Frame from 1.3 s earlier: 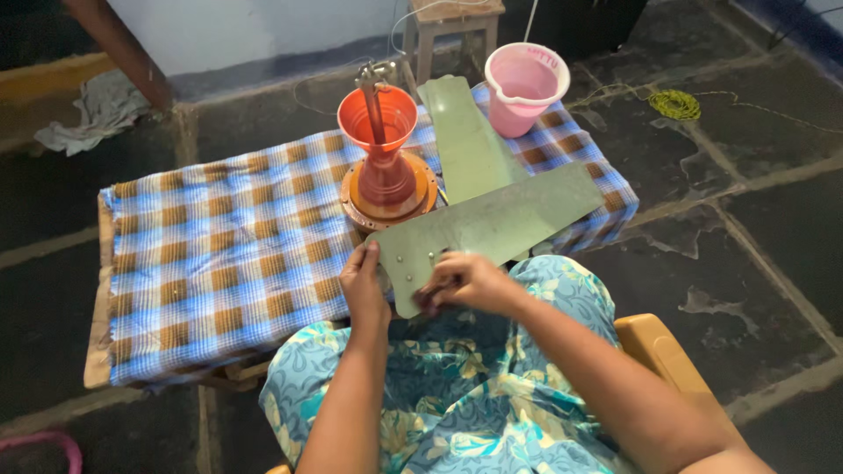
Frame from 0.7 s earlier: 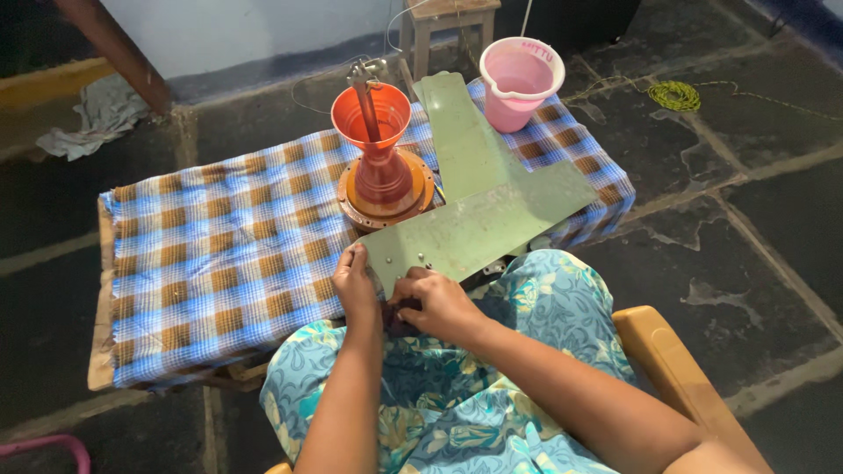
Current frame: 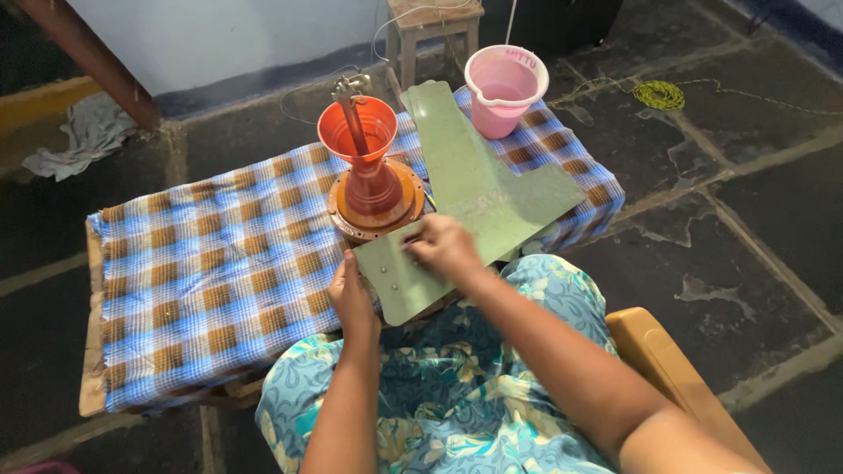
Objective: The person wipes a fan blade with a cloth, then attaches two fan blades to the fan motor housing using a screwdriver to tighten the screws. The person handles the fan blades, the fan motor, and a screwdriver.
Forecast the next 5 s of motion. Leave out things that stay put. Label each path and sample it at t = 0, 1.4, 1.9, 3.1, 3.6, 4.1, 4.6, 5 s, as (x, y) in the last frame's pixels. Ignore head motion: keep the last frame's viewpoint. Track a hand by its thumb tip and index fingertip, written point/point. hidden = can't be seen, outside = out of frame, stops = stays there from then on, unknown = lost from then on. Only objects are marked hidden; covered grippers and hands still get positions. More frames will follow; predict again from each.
pale green fan blade: (472, 234) (476, 233) (457, 240) (454, 236) (462, 239) stops
dark maroon cloth: (412, 242) (364, 264) (495, 196) (493, 186) (552, 171) (556, 200) (446, 265) (505, 224)
left hand: (348, 255)/(367, 253) (331, 259)/(364, 256) (355, 255)/(360, 253) (351, 257)/(360, 260) (351, 256)/(359, 270) (351, 258)/(358, 264) stops
right hand: (412, 249)/(423, 237) (365, 269)/(357, 254) (491, 202)/(495, 193) (497, 187)/(495, 178) (557, 169)/(558, 158) (557, 202)/(563, 189) (454, 268)/(446, 258) (514, 198)/(512, 189)

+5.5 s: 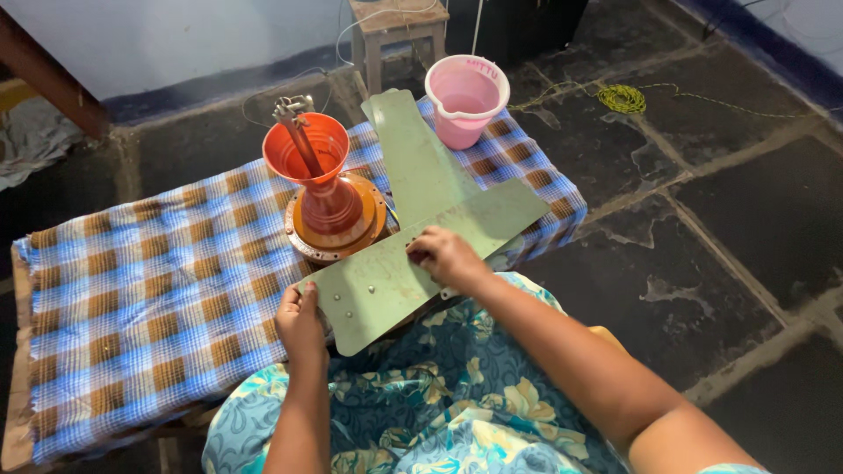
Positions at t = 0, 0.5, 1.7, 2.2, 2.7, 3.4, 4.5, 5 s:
dark maroon cloth: (418, 252) (520, 179) (377, 274) (486, 192) (508, 188) (301, 322) (316, 318) (427, 259)
left hand: (310, 286)/(317, 286) (313, 288)/(321, 288) (313, 286)/(320, 291) (312, 285)/(319, 283) (308, 280)/(319, 283) (264, 286)/(310, 292) (280, 279)/(315, 293) (327, 281)/(331, 279)
right hand: (427, 264)/(415, 253) (520, 187)/(510, 176) (387, 293)/(372, 285) (493, 199)/(480, 186) (508, 191)/(506, 187) (334, 351)/(304, 341) (320, 325)/(308, 317) (430, 256)/(421, 247)

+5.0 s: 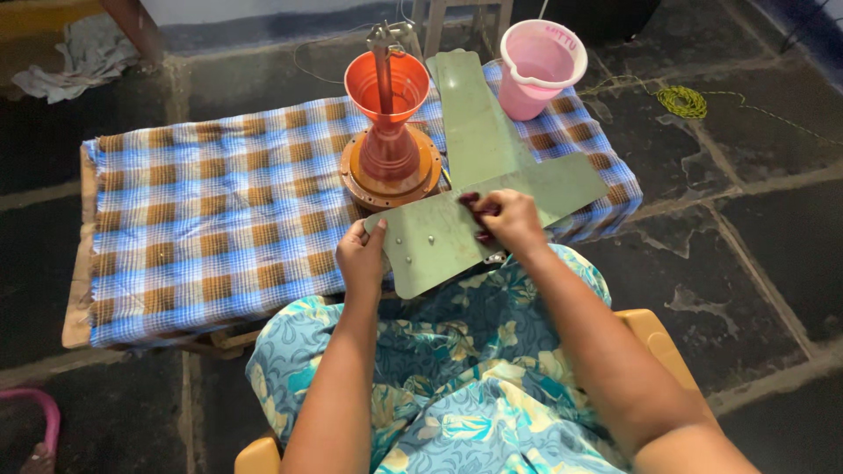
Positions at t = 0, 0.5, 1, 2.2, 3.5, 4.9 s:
pale green fan blade: (485, 219) (484, 217) (486, 214) (500, 188) (488, 212) (499, 211)
dark maroon cloth: (479, 217) (459, 245) (437, 239) (542, 191) (374, 243) (468, 217)
left hand: (382, 222)/(384, 220) (378, 222)/(382, 223) (379, 221)/(381, 222) (357, 217)/(348, 211) (355, 225)/(361, 214) (386, 231)/(380, 219)
right hand: (483, 215)/(476, 204) (467, 256)/(461, 253) (440, 251)/(436, 245) (553, 184)/(548, 175) (372, 248)/(364, 226) (476, 212)/(468, 205)

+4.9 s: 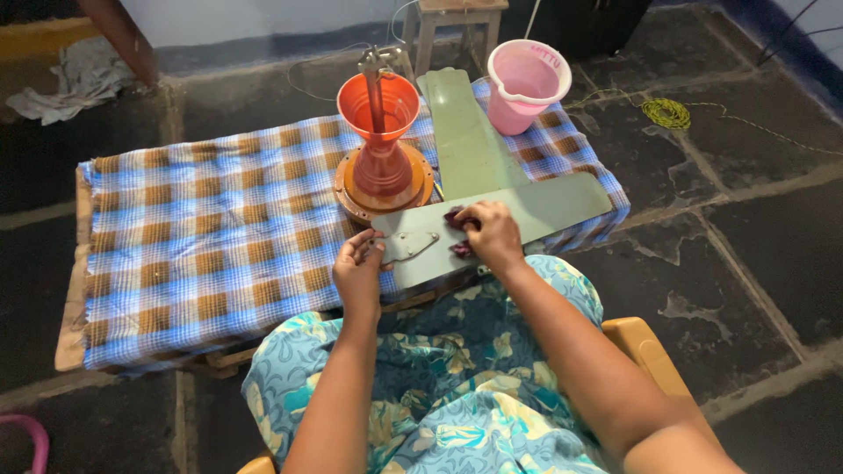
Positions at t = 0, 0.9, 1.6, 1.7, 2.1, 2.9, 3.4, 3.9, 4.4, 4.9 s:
pale green fan blade: (490, 224) (480, 226) (478, 227) (478, 229) (476, 229) (476, 232) (474, 227) (474, 229) (466, 232) (467, 234)
dark maroon cloth: (460, 229) (515, 206) (530, 202) (513, 200) (559, 180) (586, 203) (517, 196) (577, 183) (553, 236) (551, 55)
left hand: (379, 244)/(373, 232) (364, 240)/(368, 238) (365, 241)/(368, 240) (365, 243)/(367, 241) (364, 246)/(366, 245) (353, 245)/(358, 245) (354, 242)/(359, 243) (352, 242)/(357, 242) (345, 242)/(353, 242) (337, 235)/(348, 234)
right hand: (467, 224)/(459, 218) (521, 203)/(517, 190) (534, 214)/(539, 209) (514, 221)/(518, 207) (575, 172)/(574, 176) (589, 207)/(588, 197) (531, 201)/(521, 194) (598, 177)/(601, 180) (551, 233)/(558, 225) (577, 36)/(576, 25)

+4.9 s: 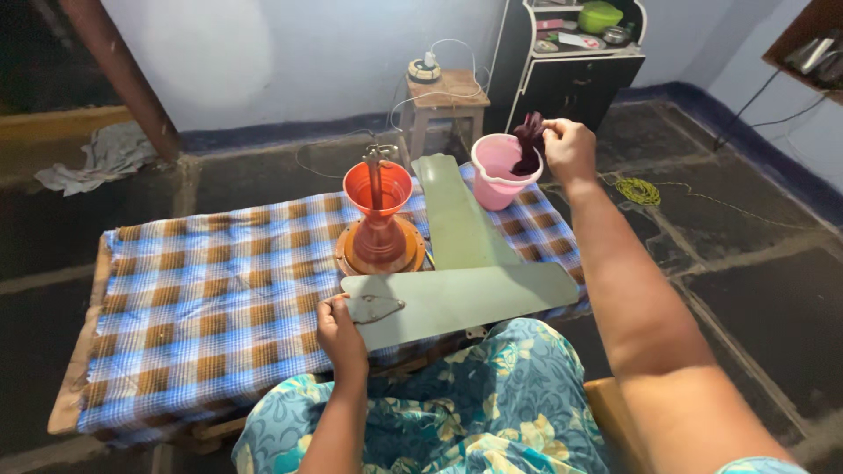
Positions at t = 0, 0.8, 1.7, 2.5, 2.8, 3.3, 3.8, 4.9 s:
pale green fan blade: (458, 298) (495, 296) (570, 274) (535, 219) (517, 188) (544, 154) (297, 207) (215, 377)
dark maroon cloth: (528, 142) (509, 171) stops
left hand: (338, 299)/(348, 298) (353, 299)/(370, 294) (400, 287)/(340, 254) (450, 302)/(422, 261) (492, 347)/(467, 277) (455, 354)/(457, 290) (216, 279)/(215, 259) (230, 312)/(222, 321)
right hand: (547, 130)/(546, 121) (473, 350)/(447, 273) (516, 293)/(513, 237) (500, 266)/(541, 192) (460, 278)/(568, 202) (419, 285)/(507, 199) (414, 288)/(436, 226) (441, 261)/(433, 251)

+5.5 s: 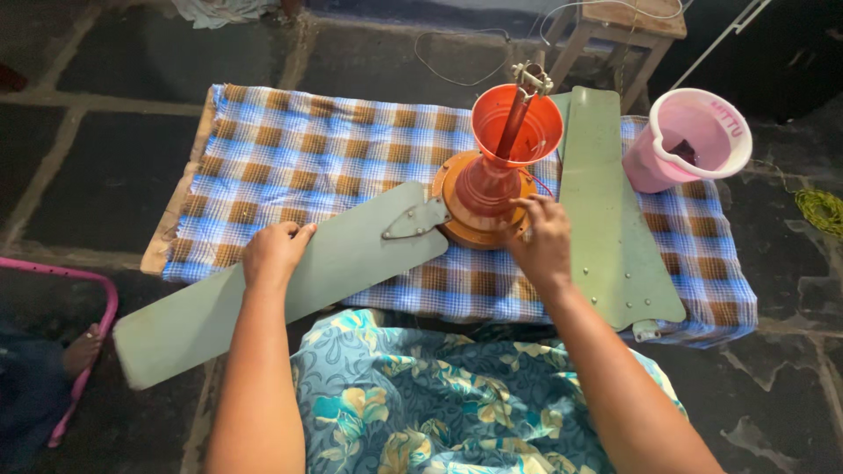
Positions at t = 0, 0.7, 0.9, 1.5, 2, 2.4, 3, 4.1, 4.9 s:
pale green fan blade: (287, 280) (298, 287) (290, 295) (275, 313) (287, 337) (286, 336) (289, 333) (302, 328) (302, 323)
small metal screw: hidden hidden hidden hidden (549, 229) (546, 215) (495, 209) (527, 208) (487, 209)
left hand: (313, 226)/(299, 237) (323, 235)/(309, 249) (322, 236)/(307, 247) (324, 243)/(305, 256) (327, 263)/(323, 270) (333, 269)/(320, 270) (330, 269)/(320, 271) (331, 268)/(319, 274) (336, 264)/(319, 263)
right hand: (500, 229)/(519, 201) (496, 240)/(519, 185) (499, 240)/(520, 187) (559, 223)/(560, 212) (550, 226)/(552, 222) (546, 216)/(552, 214) (494, 211)/(496, 203) (528, 207)/(530, 204) (491, 213)/(490, 202)

